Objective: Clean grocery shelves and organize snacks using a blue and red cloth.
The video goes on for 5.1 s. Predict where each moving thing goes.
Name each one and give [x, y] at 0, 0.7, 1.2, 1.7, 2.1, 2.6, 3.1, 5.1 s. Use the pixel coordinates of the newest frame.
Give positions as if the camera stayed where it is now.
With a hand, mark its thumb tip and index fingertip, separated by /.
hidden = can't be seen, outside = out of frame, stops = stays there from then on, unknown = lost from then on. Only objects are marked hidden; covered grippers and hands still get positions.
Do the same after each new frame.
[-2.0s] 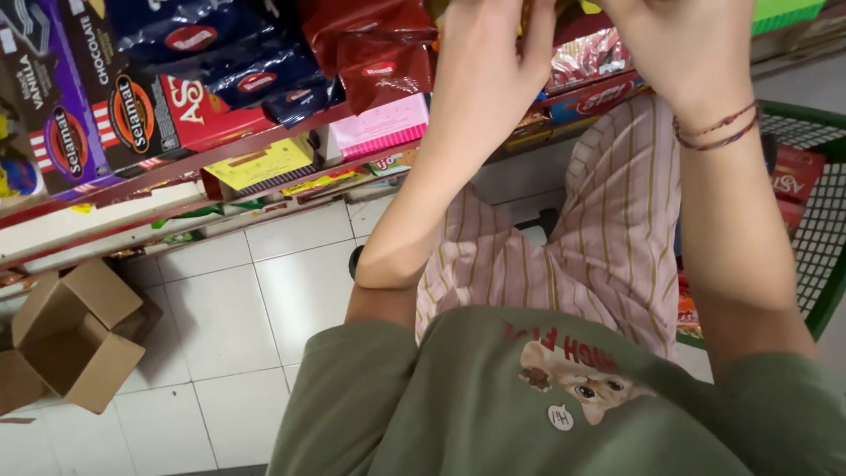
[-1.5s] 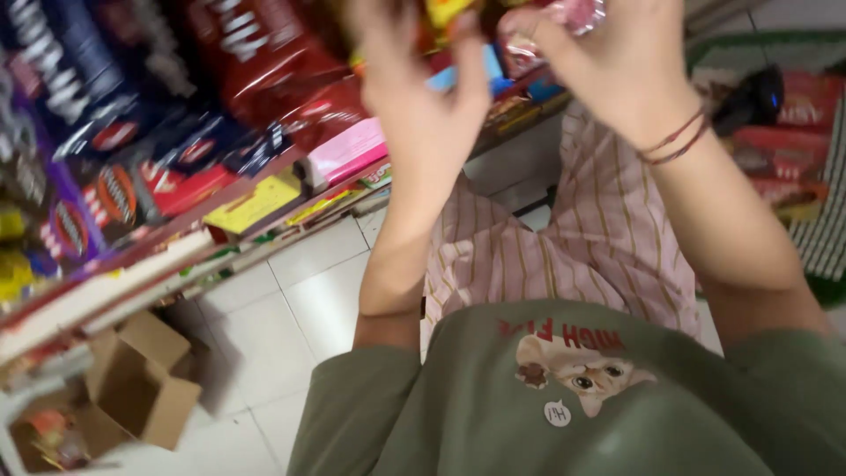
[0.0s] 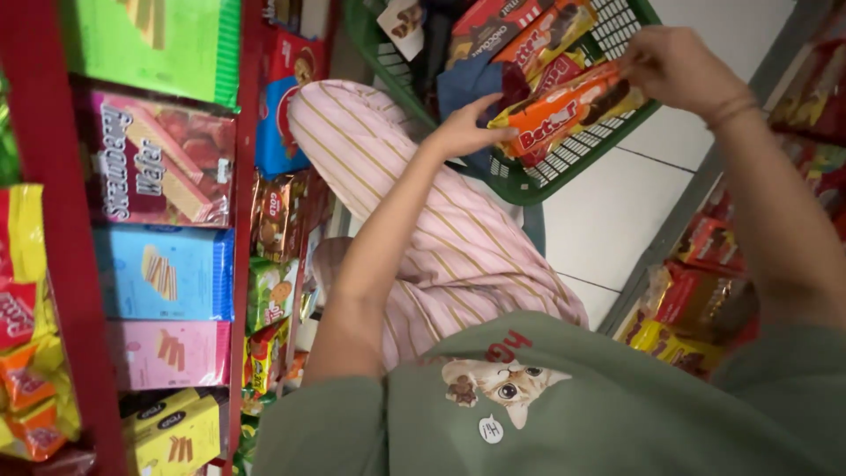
orange Better caramel biscuit pack: [568, 111] [367, 174] [204, 376] outside outside outside outside outside
left hand: [513, 132]/[502, 92] [357, 292]/[332, 243] outside outside outside outside outside outside
right hand: [623, 73]/[626, 68] [483, 218]/[426, 165] [301, 439]/[236, 387] outside [10, 440]/outside outside outside outside/[31, 436]

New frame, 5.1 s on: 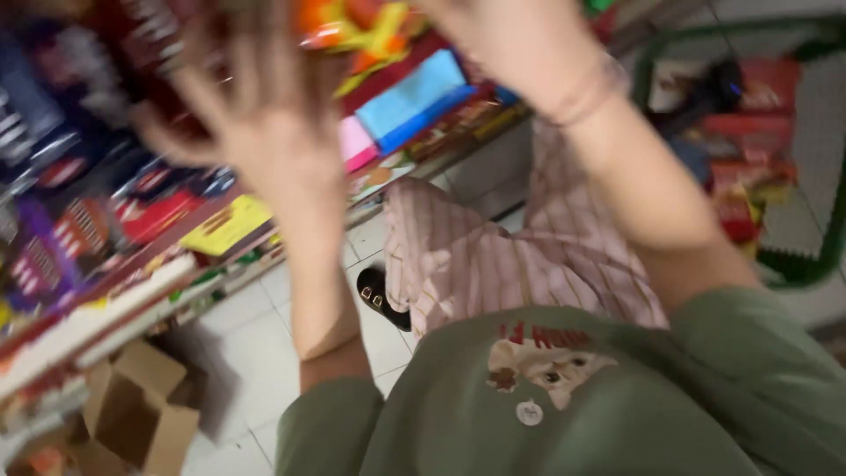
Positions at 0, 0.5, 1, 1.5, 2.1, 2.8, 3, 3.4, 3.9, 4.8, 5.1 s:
red and yellow Better biscuit pack: hidden [754, 246] [754, 246] [754, 246] [727, 252] [690, 244] [701, 243] outside outside outside outside
blue cloth: [690, 165] [690, 165] [690, 204] [667, 207] [717, 158] [686, 159] [701, 162] [742, 175] outside [636, 191] [787, 215]
left hand: [324, 60]/outside [527, 94]/[470, 39] [700, 218]/[716, 209] [674, 202]/[689, 197] [739, 142]/[734, 147] [703, 156]/[708, 153] [715, 164]/[724, 155] [767, 180]/[776, 157] outside [630, 272]/[657, 202] [834, 309]/outside
right hand: [421, 2]/[435, 2] [612, 99]/[647, 72] [713, 250]/[748, 262] [706, 246]/[754, 270] [707, 252]/[733, 261] [685, 232]/[711, 232] [699, 239]/[726, 243] [824, 296]/outside outside outside outside

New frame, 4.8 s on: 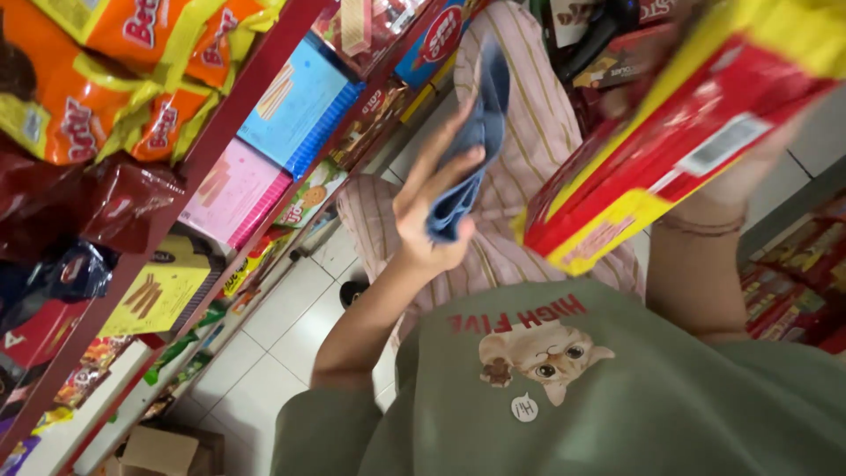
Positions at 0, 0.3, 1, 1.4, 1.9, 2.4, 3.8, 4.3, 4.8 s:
red and yellow Better biscuit pack: [681, 139] [663, 104] [649, 110] [562, 170] [591, 56] [634, 113] hidden [794, 286] [789, 248]
blue cloth: [473, 145] [559, 137] [495, 213] [482, 109] [492, 149] [450, 190] [614, 106] [646, 109] [620, 78]
dark red checked cloth: [619, 124] [619, 124] [619, 124] [619, 124] [619, 124] [619, 124] [619, 124] [619, 124] [606, 172]
left hand: [474, 237]/[478, 155] [647, 212]/[616, 86] [526, 231]/[522, 180] [549, 152]/[494, 64] [569, 195]/[577, 130] [472, 231]/[468, 180] [568, 157]/[603, 120] [605, 136]/[641, 109] [587, 179]/[602, 174]
right hand: [833, 97]/[708, 40] [741, 87]/[648, 39] [727, 95]/[661, 22] [631, 100]/[575, 52] [620, 94]/[588, 55] [755, 58]/[704, 14] unknown

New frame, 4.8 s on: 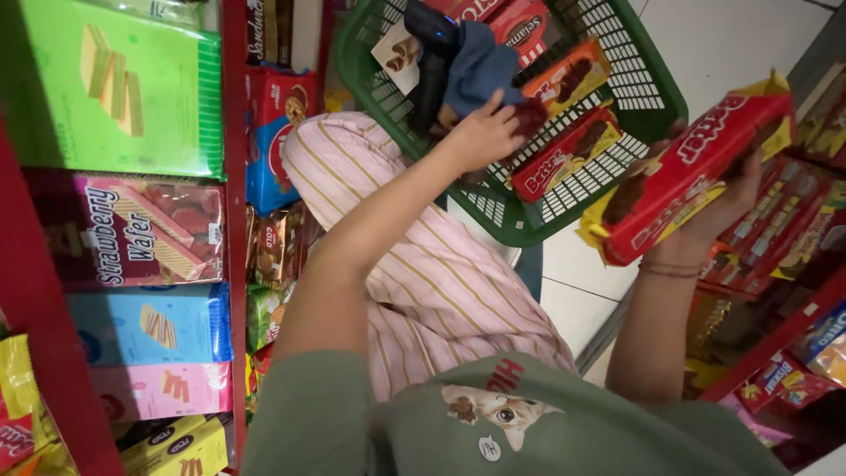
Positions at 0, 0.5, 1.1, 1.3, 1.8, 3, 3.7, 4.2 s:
red and yellow Better biscuit pack: [687, 172] [611, 80] [499, 77] [557, 109] [444, 231] [477, 159] [350, 252] [469, 172]
dark red checked cloth: [526, 119] [345, 364] outside outside outside [240, 441] [288, 411] [322, 324]
left hand: [505, 145]/[515, 134] [537, 268]/[540, 194] [492, 279]/[474, 246] [483, 337]/[474, 324] [382, 306]/[292, 281] [428, 322]/[360, 294] [428, 321]/[356, 305] [430, 286]/[373, 263]
right hand: [758, 153]/[720, 123] [644, 142]/[604, 106] [531, 176]/[520, 119] [609, 128]/[565, 89] [427, 235]/[422, 167] [475, 185]/[426, 140] [383, 355]/[370, 212] [464, 255]/[449, 179]

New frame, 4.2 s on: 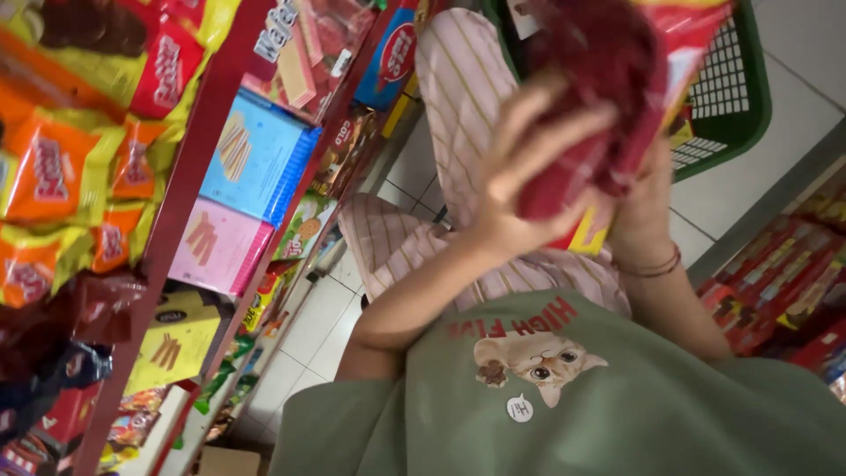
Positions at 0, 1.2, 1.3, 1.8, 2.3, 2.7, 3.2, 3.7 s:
red and yellow Better biscuit pack: [668, 79] outside outside [805, 94] [776, 86] [783, 87] [736, 104] [680, 89]
dark red checked cloth: [592, 106] [611, 86] stops
black handheld barcode scanner: hidden [594, 7] [581, 17] outside [643, 120] outside outside outside
left hand: [590, 176]/[580, 110] [600, 58]/[600, 13] [576, 57]/[568, 11] [576, 8]/outside [603, 153]/[636, 108] [600, 22]/outside [557, 27]/outside outside/[620, 43]
right hand: [626, 162]/[619, 93] [797, 177]/[820, 156] [782, 170]/[806, 147] [724, 154]/[755, 108] [695, 149]/[733, 94] [703, 137]/[738, 88] [673, 132]/[703, 95] [640, 153]/[685, 82]

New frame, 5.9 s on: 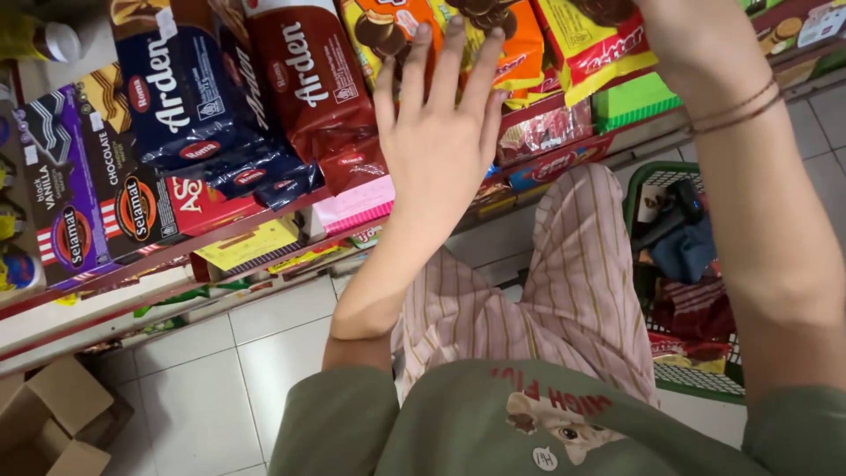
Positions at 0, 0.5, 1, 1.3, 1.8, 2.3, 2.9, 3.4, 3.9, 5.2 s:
red and yellow Better biscuit pack: [687, 352] [687, 352] [687, 352] [687, 352] [687, 352] [687, 352] [684, 360] [698, 345] [755, 367] [803, 410]
dark red checked cloth: [695, 307] [695, 307] [695, 307] [695, 307] [729, 324] [777, 317] [761, 245] stops
black handheld barcode scanner: [674, 212] [674, 212] [674, 212] [674, 212] [689, 212] [683, 211] [663, 217] [714, 201] [684, 369] [616, 324]
left hand: [494, 91]/[488, 29] [499, 71]/[498, 9] [532, 92]/[527, 19] [709, 222]/[734, 198] [683, 268]/[717, 236] [687, 263]/[729, 202] [687, 251]/[705, 199] [751, 244]/[734, 240] [716, 382]/[753, 363] [635, 314]/[627, 311]

